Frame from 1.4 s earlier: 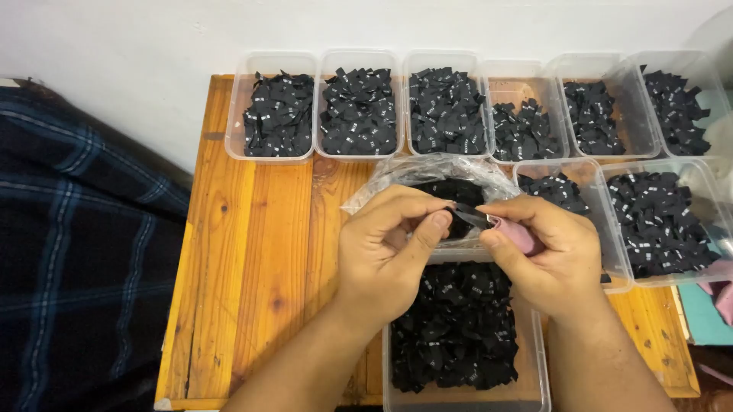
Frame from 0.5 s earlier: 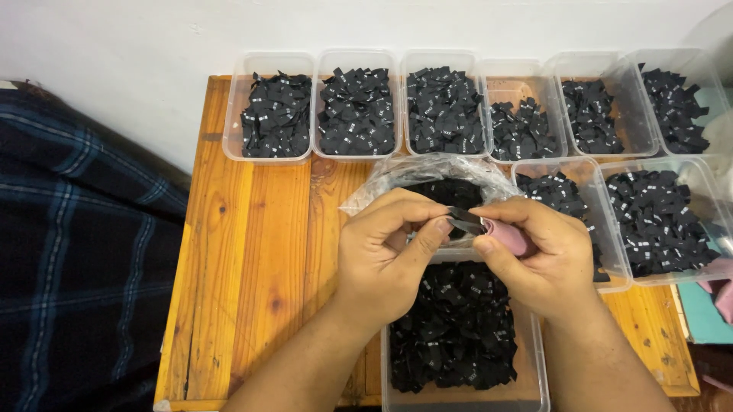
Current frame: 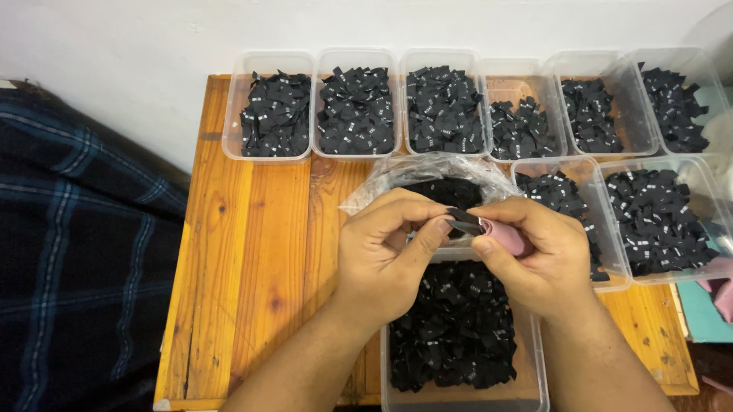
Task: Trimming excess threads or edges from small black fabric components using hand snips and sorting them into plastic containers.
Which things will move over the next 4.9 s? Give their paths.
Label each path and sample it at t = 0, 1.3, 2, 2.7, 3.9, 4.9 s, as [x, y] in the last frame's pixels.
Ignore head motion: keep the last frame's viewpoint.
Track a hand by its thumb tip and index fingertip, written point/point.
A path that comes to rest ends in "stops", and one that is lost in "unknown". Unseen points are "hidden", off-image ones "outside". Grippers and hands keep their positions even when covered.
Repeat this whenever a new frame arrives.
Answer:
pink thread snips: [490, 229] [490, 231] [491, 230] [512, 205] [518, 203] [516, 209]
small black fabric label: [452, 214] [452, 215] [452, 213] [414, 205] hidden hidden
left hand: [443, 216]/[452, 214] [444, 219]/[452, 220] [446, 216]/[453, 214] [394, 197]/[425, 179] [426, 293]/[443, 299] [449, 286]/[456, 290]
right hand: [474, 235]/[476, 216] [472, 234]/[478, 218] [481, 228]/[480, 217] [504, 209]/[506, 192] [510, 205]/[512, 188] [508, 211]/[507, 195]

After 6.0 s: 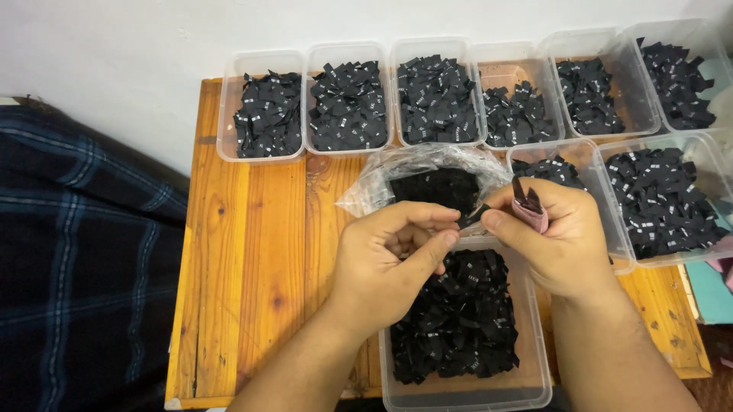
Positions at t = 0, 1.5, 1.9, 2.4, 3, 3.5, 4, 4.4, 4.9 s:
pink thread snips: [528, 208] [506, 215] [478, 221] stops
small black fabric label: [472, 217] [455, 212] [427, 210] [430, 211] [430, 212] [432, 212] stops
left hand: [455, 236]/[458, 218] [443, 220]/[445, 210] [420, 215]/[423, 213] [423, 216]/[427, 213] [425, 217]/[429, 214] [426, 218]/[431, 212] [428, 218]/[429, 212] stops
right hand: [485, 215]/[488, 216] [474, 216]/[469, 205] [467, 231]/[452, 211] [467, 233]/[457, 216] stops

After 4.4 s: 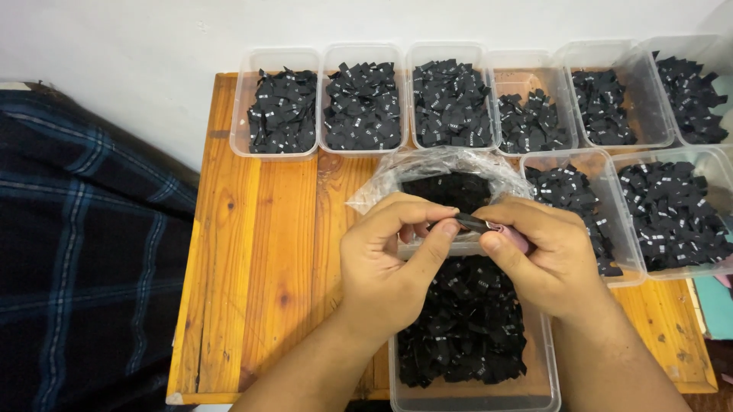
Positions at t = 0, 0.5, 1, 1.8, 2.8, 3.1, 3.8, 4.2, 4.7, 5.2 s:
pink thread snips: [494, 228] [490, 227] [492, 227] [491, 227] [502, 212] [506, 209] [521, 227] [523, 233] [486, 224] [487, 232]
small black fabric label: [458, 217] [457, 216] [457, 216] [456, 216] [444, 199] [446, 206] [470, 219] [479, 225] [448, 210] [457, 218]
left hand: [453, 225]/[454, 214] [453, 223]/[453, 213] [452, 224]/[451, 215] [454, 224]/[455, 215] [440, 210]/[443, 189] [442, 215]/[446, 201] [460, 233]/[453, 224] [476, 238]/[477, 220] [442, 219]/[447, 210] [450, 228]/[458, 223]
right hand: [484, 236]/[470, 223] [483, 234]/[469, 221] [482, 233]/[468, 223] [480, 234]/[472, 223] [493, 222]/[486, 203] [500, 218]/[486, 191] [489, 234]/[487, 216] [485, 231]/[485, 229] [485, 237]/[472, 223] [484, 243]/[468, 231]

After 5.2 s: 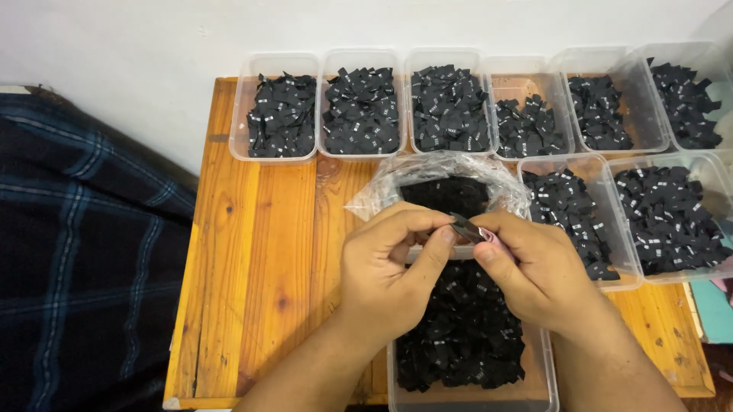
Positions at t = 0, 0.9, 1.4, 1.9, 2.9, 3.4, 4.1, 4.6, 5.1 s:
pink thread snips: [484, 236] [495, 221] [517, 203] [525, 209] [531, 204] [524, 206] [531, 211] [527, 231] [502, 241]
small black fabric label: [455, 222] [456, 218] [444, 210] hidden hidden hidden hidden hidden hidden
small black fabric label: hidden hidden hidden hidden hidden hidden [486, 278] [451, 241] [456, 247]
left hand: [448, 231]/[456, 226] [449, 228]/[456, 215] [437, 219]/[445, 202] [313, 144]/[316, 135] [443, 303]/[456, 316] [471, 295]/[476, 298] [490, 286]/[477, 286] [471, 249]/[471, 241] [455, 233]/[457, 229]
right hand: [481, 246]/[466, 235] [496, 232]/[479, 224] [515, 214]/[489, 204] [502, 219]/[494, 202] [504, 207]/[504, 186] [498, 210]/[497, 189] [502, 213]/[498, 196] [495, 237]/[490, 227] [456, 259]/[475, 243]

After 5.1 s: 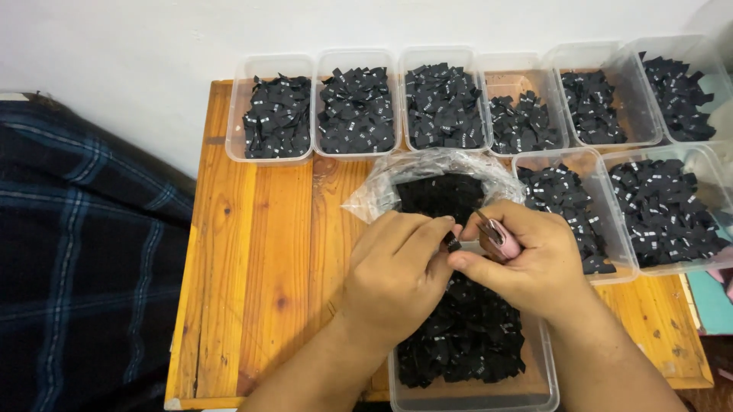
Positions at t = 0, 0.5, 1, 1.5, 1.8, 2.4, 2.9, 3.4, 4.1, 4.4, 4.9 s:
pink thread snips: [497, 235] [499, 233] [498, 233] [499, 228] [512, 227] [512, 231] [481, 223] stops
small black fabric label: [451, 241] [445, 239] [450, 239] [448, 233] [456, 222] [464, 228] [436, 213] [443, 217] stops
left hand: [449, 227]/[451, 223] [439, 224]/[442, 227] [441, 233]/[445, 227] [456, 235]/[463, 230] [449, 230]/[446, 218] [460, 235]/[463, 222] [428, 219]/[433, 211] [438, 226]/[435, 214] stops
right hand: [452, 254]/[471, 238] [460, 248]/[467, 242] [464, 242]/[469, 239] [470, 236]/[471, 231] [475, 233]/[475, 225] [474, 234]/[476, 230] [481, 235]/[470, 221] [472, 240]/[465, 230] [471, 238]/[462, 230] [470, 238]/[458, 231] [474, 234]/[465, 232]

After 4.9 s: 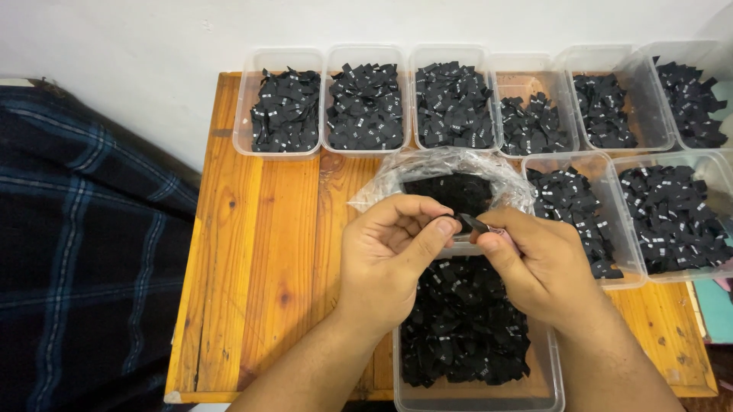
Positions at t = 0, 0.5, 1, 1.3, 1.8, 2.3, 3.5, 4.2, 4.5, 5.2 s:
pink thread snips: [489, 229] [488, 232] [488, 233] [488, 233] [488, 231] [487, 235] [509, 219] [508, 222] [512, 236] [523, 238]
small black fabric label: [456, 217] [459, 219] [461, 221] [460, 222] [461, 221] [463, 225] [471, 235] [468, 226] [469, 229] [479, 237]
left hand: [449, 225]/[447, 215] [452, 227]/[455, 218] [457, 232]/[456, 221] [456, 231]/[457, 222] [456, 230]/[457, 221] [462, 238]/[461, 227] [462, 234]/[469, 230] [458, 228]/[464, 222] [472, 245]/[463, 201] [475, 246]/[482, 233]
right hand: [486, 235]/[475, 233] [485, 240]/[475, 233] [485, 242]/[472, 234] [484, 242]/[471, 232] [486, 238]/[473, 232] [483, 243]/[472, 240] [508, 227]/[489, 229] [506, 231]/[489, 229] [484, 245]/[485, 227] [489, 240]/[491, 234]

